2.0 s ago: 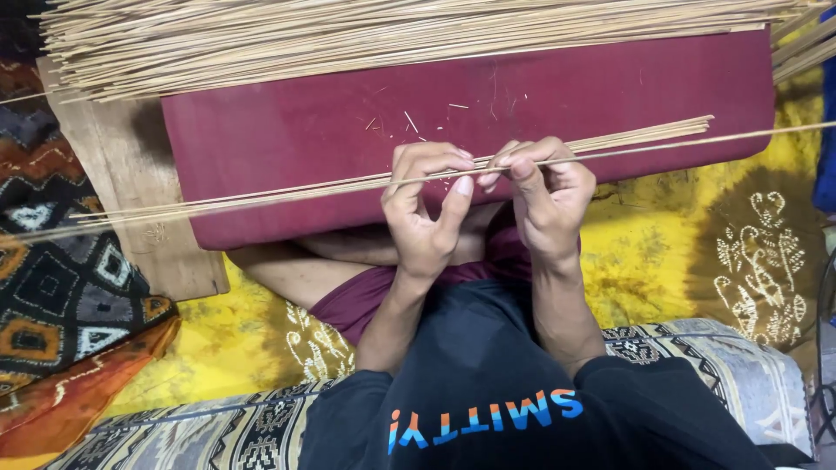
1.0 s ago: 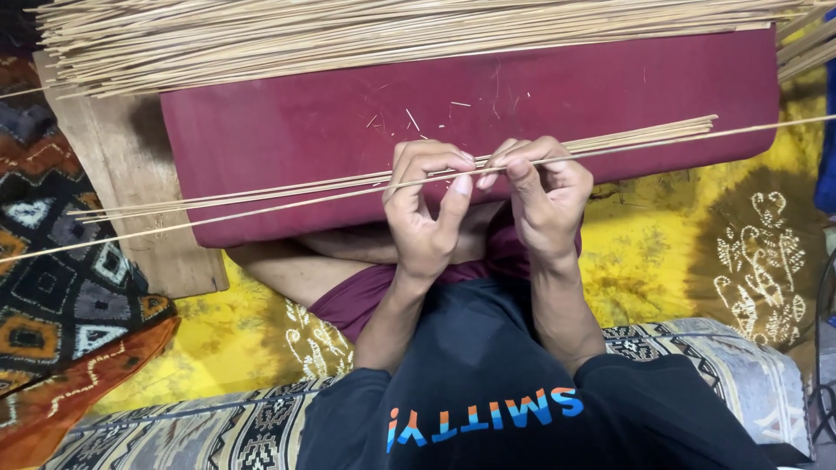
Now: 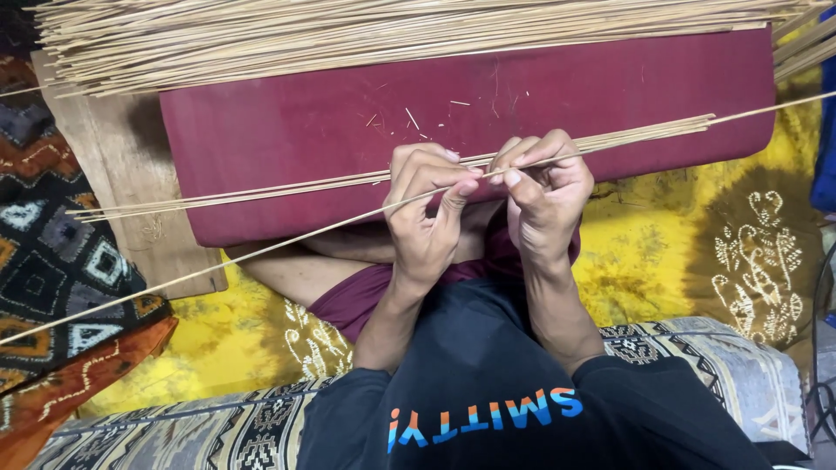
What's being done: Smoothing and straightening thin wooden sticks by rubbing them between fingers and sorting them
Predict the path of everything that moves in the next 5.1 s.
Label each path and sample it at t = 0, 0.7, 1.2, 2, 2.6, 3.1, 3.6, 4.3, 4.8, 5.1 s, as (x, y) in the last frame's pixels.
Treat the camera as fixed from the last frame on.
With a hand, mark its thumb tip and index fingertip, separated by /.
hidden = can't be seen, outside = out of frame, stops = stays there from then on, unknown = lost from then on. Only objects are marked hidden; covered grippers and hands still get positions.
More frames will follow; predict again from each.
long thin wooden stick: (447, 188) (439, 180) (436, 171) (435, 170) (435, 172) (421, 179) (418, 169) (409, 169) (399, 182) (392, 199)
left hand: (473, 181)/(479, 176) (460, 170)/(467, 168) (453, 164)/(463, 167) (464, 161)/(469, 156) (474, 167)/(474, 160) (444, 159)/(445, 179) (446, 164)/(467, 180) (449, 160)/(451, 169) (443, 165)/(454, 167) (471, 171)/(481, 168)
right hand: (500, 169)/(517, 167) (488, 170)/(496, 144) (484, 165)/(484, 168) (518, 143)/(508, 155) (512, 152)/(504, 158) (503, 168)/(488, 171) (509, 158)/(498, 163) (511, 152)/(508, 160) (526, 141)/(520, 155) (481, 166)/(485, 162)

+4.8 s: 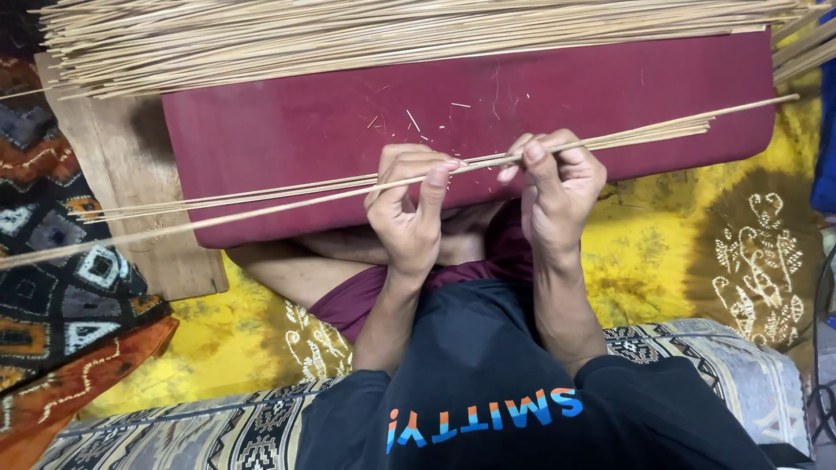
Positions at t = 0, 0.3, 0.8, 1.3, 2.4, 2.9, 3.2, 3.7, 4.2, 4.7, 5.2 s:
long thin wooden stick: (400, 183) (393, 199) (383, 229) (423, 182) (422, 185) (421, 180) (420, 184) (420, 180) (422, 184) (421, 181) (422, 177)
left hand: (444, 165)/(455, 168) (472, 171)/(482, 168) (488, 186)/(495, 183) (470, 173)/(472, 171) (468, 177)/(475, 175) (469, 176)/(471, 168) (472, 179)/(469, 172) (471, 173)/(461, 173) (459, 162)/(455, 185) (452, 173)/(472, 168) (473, 175)/(470, 174)
right hand: (527, 142)/(520, 156) (482, 167)/(486, 163) (534, 141)/(497, 177) (525, 154)/(514, 164) (517, 168)/(506, 173) (520, 157)/(509, 167) (518, 161)/(508, 170) (507, 172)/(498, 177) (491, 180)/(483, 184) (522, 160)/(511, 168) (507, 173)/(498, 178)

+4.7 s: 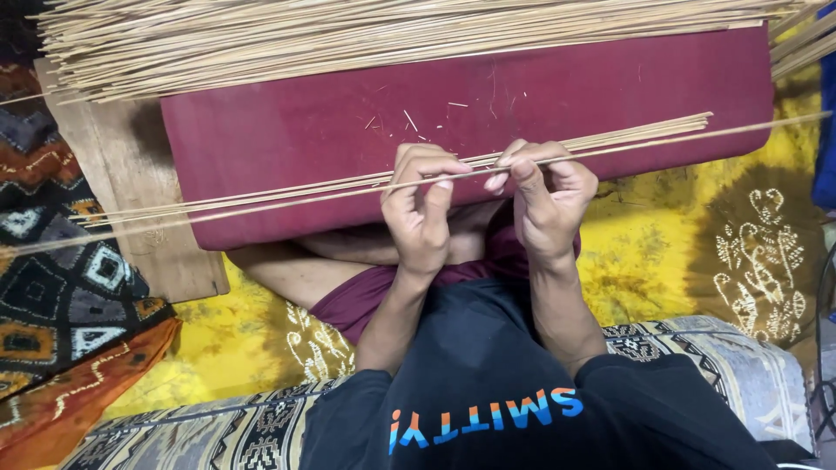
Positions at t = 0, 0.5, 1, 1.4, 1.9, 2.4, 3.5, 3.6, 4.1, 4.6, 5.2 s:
long thin wooden stick: (418, 181) (418, 177) (410, 180) (408, 170) (412, 179) (399, 181) (400, 171) (390, 178) (385, 174) stops
left hand: (448, 173)/(468, 168) (469, 175)/(467, 174) (483, 175)/(478, 153) (421, 164)/(457, 162) (471, 159)/(469, 159) (482, 175)/(471, 141) (436, 163)/(452, 171) (438, 167)/(452, 152) (447, 164)/(465, 174) (430, 171)/(455, 157) (442, 172)/(444, 152)
right hand: (518, 159)/(507, 167) (503, 172)/(494, 177) (512, 158)/(500, 166) (519, 149)/(506, 158) (508, 154)/(496, 162) (513, 144)/(503, 157) (500, 164)/(490, 160) (502, 160)/(489, 157) (493, 160)/(485, 163) (535, 145)/(511, 153) (540, 142)/(516, 152)

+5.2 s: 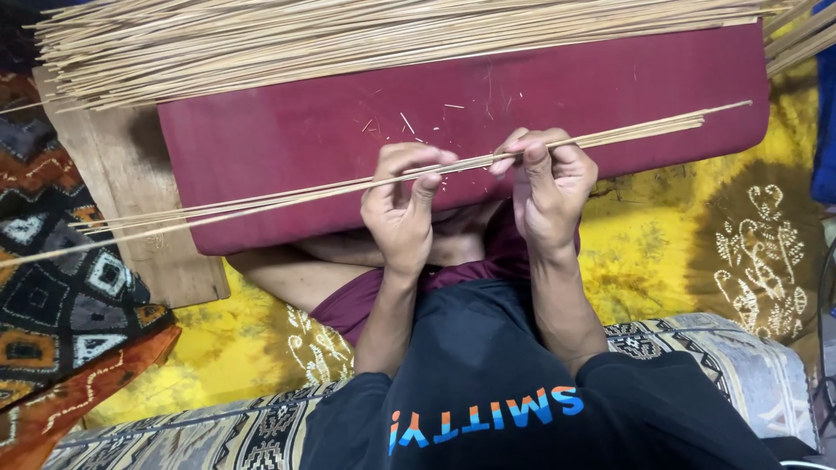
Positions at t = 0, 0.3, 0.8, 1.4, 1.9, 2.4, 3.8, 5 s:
long thin wooden stick: (376, 183) (377, 183) (372, 172) (362, 183) (347, 202) (343, 185) (332, 194) (320, 194)
left hand: (436, 175)/(439, 155) (432, 173)/(449, 165) (347, 168)/(395, 162) (422, 170)/(445, 177) (450, 167)/(460, 161) (425, 166)/(435, 167) (428, 168)/(427, 175) (444, 163)/(430, 174)
right hand: (534, 143)/(510, 153) (542, 139)/(520, 148) (542, 133)/(519, 142) (488, 164)/(480, 163) (511, 141)/(497, 147) (495, 155)/(489, 156) (483, 172)/(479, 162) (460, 175)/(456, 181)

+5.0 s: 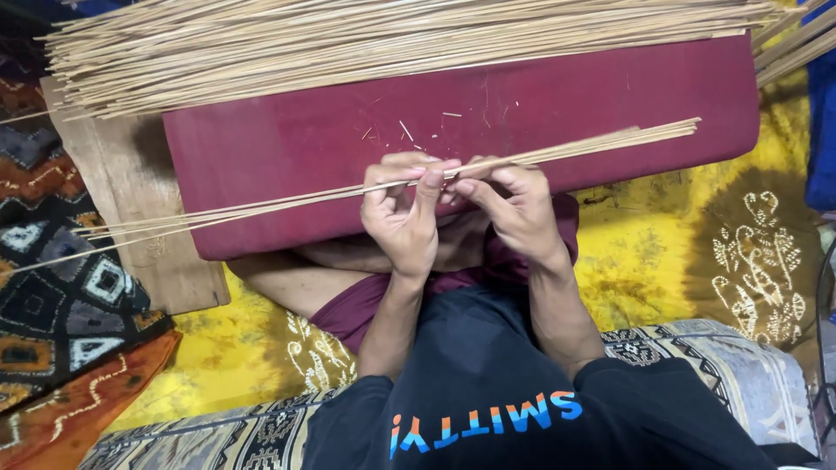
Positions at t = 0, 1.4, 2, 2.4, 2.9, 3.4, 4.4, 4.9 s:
long thin wooden stick: (321, 198) (321, 194) (320, 194) (310, 195) (305, 193) (299, 197) (301, 216) (300, 201)
left hand: (443, 168)/(429, 179) (429, 162)/(417, 175) (435, 161)/(420, 175) (443, 161)/(405, 174) (449, 163)/(411, 171) (428, 159)/(406, 167) (445, 175)/(422, 187) (428, 168)/(403, 179)
right hand: (459, 181)/(455, 186) (468, 166)/(468, 156) (481, 159)/(472, 156) (463, 175)/(459, 169) (483, 163)/(489, 159) (493, 149)/(478, 157) (470, 162)/(470, 170) (500, 160)/(478, 155)

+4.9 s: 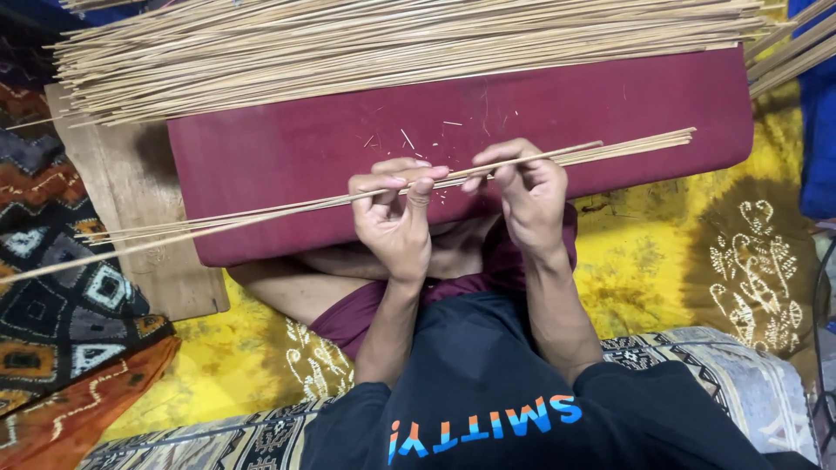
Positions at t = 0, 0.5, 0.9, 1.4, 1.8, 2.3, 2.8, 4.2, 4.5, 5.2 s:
long thin wooden stick: (303, 208) (299, 197) (291, 206) (282, 210) (279, 218) (275, 216) (281, 215) stops
left hand: (429, 176)/(405, 186) (451, 171)/(408, 174) (438, 173)/(397, 181) (442, 170)/(407, 182) (429, 171)/(397, 183) (424, 173)/(391, 185) (431, 174)/(397, 188) (411, 166)/(412, 173) (403, 166)/(405, 173) (466, 163)/(434, 173)
right hand: (499, 168)/(478, 163) (476, 169)/(470, 170) (498, 156)/(484, 167) (491, 191)/(475, 171) (474, 185)/(473, 176) (493, 164)/(479, 188) (485, 175)/(482, 170) (476, 157)/(468, 163) (468, 161)/(461, 169) (500, 154)/(483, 167)

